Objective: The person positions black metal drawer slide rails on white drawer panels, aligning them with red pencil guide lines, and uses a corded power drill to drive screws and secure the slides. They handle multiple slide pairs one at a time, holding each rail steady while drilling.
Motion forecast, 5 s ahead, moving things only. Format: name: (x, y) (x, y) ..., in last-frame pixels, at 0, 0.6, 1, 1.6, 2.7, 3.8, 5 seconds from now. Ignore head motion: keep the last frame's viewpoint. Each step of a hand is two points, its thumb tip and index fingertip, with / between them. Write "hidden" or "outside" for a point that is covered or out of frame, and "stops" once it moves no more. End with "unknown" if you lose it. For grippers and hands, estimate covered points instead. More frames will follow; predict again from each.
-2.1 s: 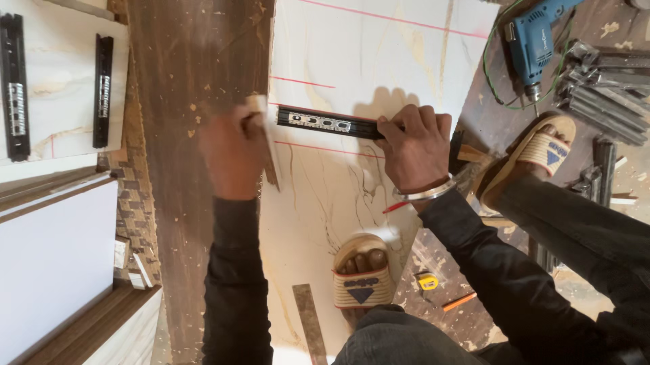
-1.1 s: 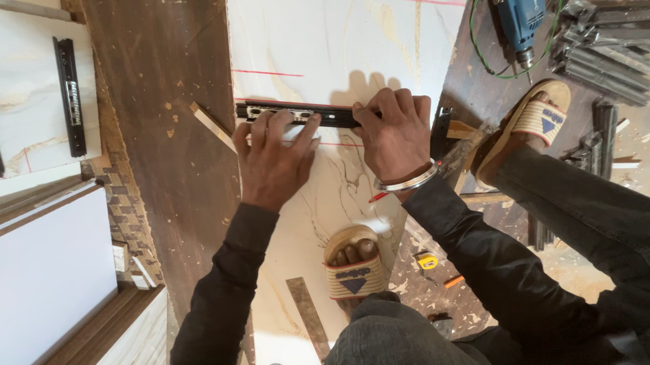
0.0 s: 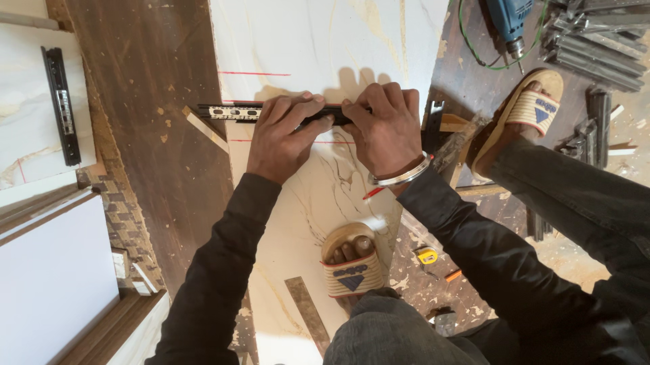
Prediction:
clear plastic wrapper: (454, 147) (454, 147) (454, 164) (510, 161) stops
right hand: (346, 126)/(344, 110) (453, 97)/(464, 80) (437, 167)/(453, 172) (483, 97)/(490, 101) (471, 55)/(474, 34) (432, 145)/(435, 144) (452, 69)/(453, 64)

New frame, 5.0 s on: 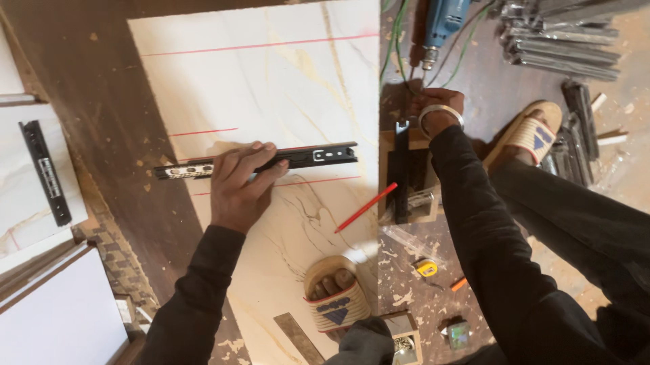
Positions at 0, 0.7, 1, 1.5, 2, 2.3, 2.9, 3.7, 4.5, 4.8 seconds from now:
blue corded power drill: (447, 17) (447, 17) (447, 17) (447, 17) (447, 17) (447, 17) (452, 7) (485, 34) (460, 155) (443, 178)
right hand: (415, 86)/(415, 81) (416, 84)/(416, 82) (419, 85)/(419, 83) (424, 85)/(427, 80) (444, 85)/(445, 73) (487, 27)/outside (465, 35)/outside (499, 60)/(503, 35) (450, 176)/(453, 175) (423, 187)/(427, 190)

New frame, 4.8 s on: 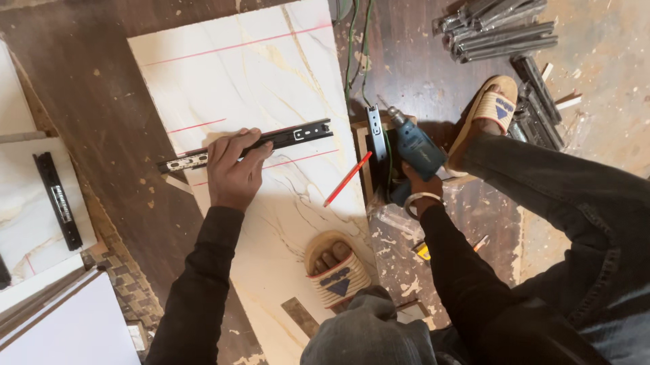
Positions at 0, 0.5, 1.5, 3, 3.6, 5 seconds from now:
blue corded power drill: (418, 150) (405, 157) (405, 157) (405, 157) (405, 157) (423, 141)
right hand: (405, 165)/(410, 170) (401, 86)/(411, 86) (350, 68)/(352, 61) (367, 95)/(370, 93) (389, 102)/(399, 77) (443, 147)/(421, 153)

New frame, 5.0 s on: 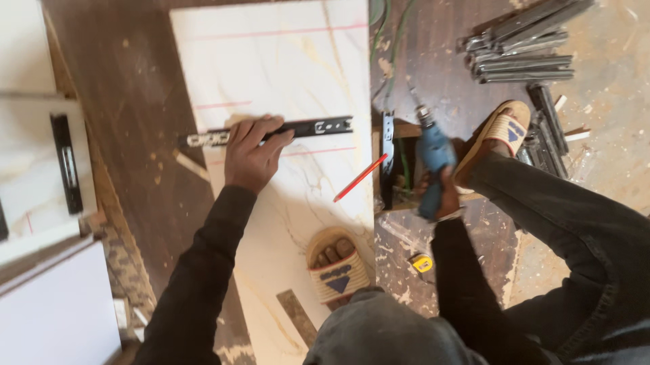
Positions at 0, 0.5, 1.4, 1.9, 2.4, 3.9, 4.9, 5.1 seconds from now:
blue corded power drill: (435, 154) (533, 39) (459, 109) (452, 108) (444, 111) (419, 128) (389, 138) (390, 137)
right hand: (451, 164)/(428, 167) (560, 66)/(535, 76) (464, 125)/(473, 88) (456, 129)/(464, 87) (456, 133)/(462, 93) (446, 158)/(428, 102) (414, 184)/(386, 103) (410, 184)/(385, 103)

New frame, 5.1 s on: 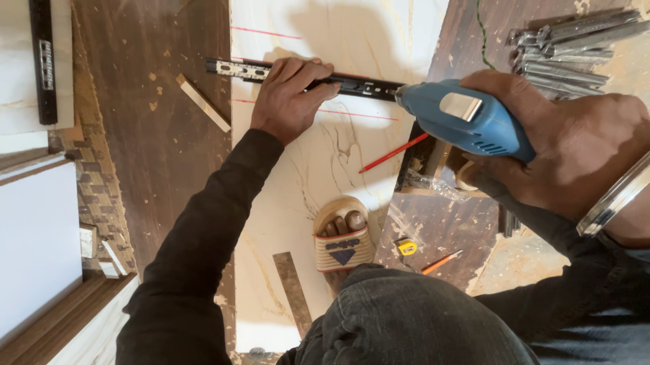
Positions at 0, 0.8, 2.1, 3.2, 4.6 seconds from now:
blue corded power drill: (465, 119) (456, 122) (646, 182) (624, 162) (545, 171)
left hand: (327, 92)/(332, 90) (326, 92)/(331, 91) (446, 167)/(443, 167) (476, 165)/(480, 163) (375, 96)/(384, 80)
right hand: (467, 174)/(471, 79) (468, 170)/(458, 83) (614, 215)/outside (608, 191)/(644, 152) (541, 186)/(567, 140)

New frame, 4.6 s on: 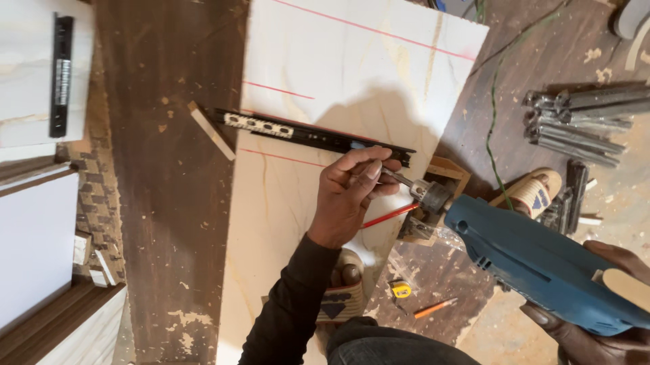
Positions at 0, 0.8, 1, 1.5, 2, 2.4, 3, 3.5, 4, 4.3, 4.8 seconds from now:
black metal drawer slide rail: (315, 137) (315, 136) (321, 138) (321, 138) (324, 138) (321, 135) (327, 137) (327, 138) (318, 134) (305, 132) (303, 130)
blue corded power drill: (538, 266) (524, 237) (527, 234) (519, 231) (480, 218) (428, 201) (419, 203) (428, 199) (402, 187) (389, 181) (382, 179)
small dark screw: (381, 169) (368, 153) (371, 153) (356, 155) (318, 145) (280, 140) (278, 141) (292, 141) (276, 130) (273, 128) (271, 127)
left hand: (375, 165)/(385, 150) (261, 121)/(218, 101) (281, 126)/(230, 105) (279, 124)/(235, 111) (253, 118)/(240, 109) (250, 118)/(238, 107) (254, 121)/(243, 111) (256, 122)/(246, 111) (252, 120)/(244, 110) stops
right hand: (533, 281)/(563, 237) (514, 275)/(514, 241) (519, 274)/(517, 245) (510, 272)/(510, 241) (474, 252)/(492, 194) (435, 240)/(462, 170) (424, 246)/(446, 184) (432, 238)/(455, 180) (406, 229)/(438, 160) (395, 224)/(420, 159) (391, 221)/(413, 151)

